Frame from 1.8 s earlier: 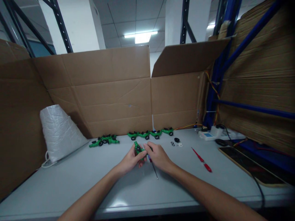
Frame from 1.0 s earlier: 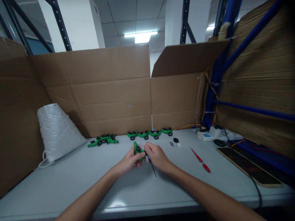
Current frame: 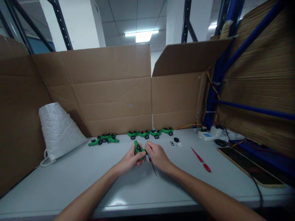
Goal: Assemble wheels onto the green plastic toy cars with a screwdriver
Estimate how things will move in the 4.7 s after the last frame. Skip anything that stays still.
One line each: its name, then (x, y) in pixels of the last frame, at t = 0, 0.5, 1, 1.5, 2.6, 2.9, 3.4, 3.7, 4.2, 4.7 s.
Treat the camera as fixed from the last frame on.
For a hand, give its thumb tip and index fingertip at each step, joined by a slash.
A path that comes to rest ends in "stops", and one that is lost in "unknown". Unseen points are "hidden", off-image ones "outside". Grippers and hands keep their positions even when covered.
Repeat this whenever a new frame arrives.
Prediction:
left hand: (146, 152)/(142, 150) (146, 151)/(143, 151) (146, 150)/(142, 151) (146, 151)/(142, 151) (146, 150)/(142, 150) (145, 150)/(143, 148) (144, 149)/(143, 143) (145, 151)/(145, 145) (146, 153)/(144, 151) (146, 151)/(145, 146)

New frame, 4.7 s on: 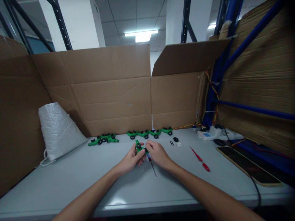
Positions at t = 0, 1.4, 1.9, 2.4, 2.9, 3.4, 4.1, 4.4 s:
right hand: (147, 144)/(148, 151) (147, 143)/(144, 147) (148, 144)/(145, 145) (148, 144)/(145, 147) (147, 144)/(147, 149) (145, 146)/(149, 154) (144, 145)/(149, 151) (146, 144)/(148, 149)

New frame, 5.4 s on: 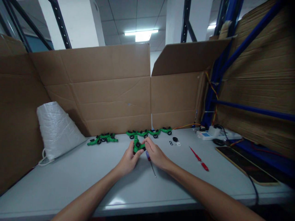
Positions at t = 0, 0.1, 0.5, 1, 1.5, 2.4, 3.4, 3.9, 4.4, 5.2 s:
right hand: (146, 142)/(143, 145) (145, 142)/(142, 145) (145, 142)/(142, 144) (143, 141)/(142, 145) (143, 142)/(140, 145) (142, 140)/(140, 144) (142, 143)/(145, 149) stops

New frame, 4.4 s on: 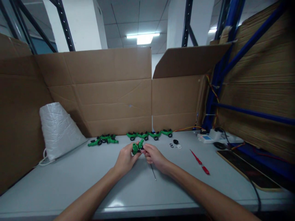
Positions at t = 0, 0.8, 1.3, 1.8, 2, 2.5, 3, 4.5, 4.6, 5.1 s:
green plastic toy car: (138, 148) (137, 148) (135, 146) (135, 146) (135, 147) (136, 147) (138, 147) (137, 154) stops
left hand: (142, 152)/(141, 145) (143, 151)/(140, 146) (142, 147)/(139, 144) (142, 146)/(138, 147) (142, 146)/(139, 148) (143, 147)/(139, 148) (142, 147)/(137, 140) (142, 153)/(137, 150) stops
right hand: (141, 144)/(145, 151) (142, 145)/(145, 151) (143, 143)/(145, 149) (143, 142)/(145, 147) (143, 142)/(145, 147) (143, 142)/(145, 147) (143, 142)/(146, 146) (143, 150)/(143, 152) stops

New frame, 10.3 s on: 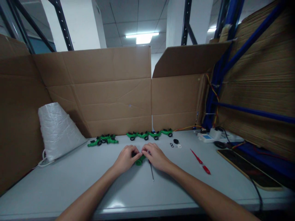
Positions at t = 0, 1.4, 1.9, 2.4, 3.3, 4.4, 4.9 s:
left hand: (142, 153)/(140, 156) (141, 154)/(139, 156) (141, 154)/(139, 155) (137, 146)/(136, 151) (136, 148)/(135, 148) stops

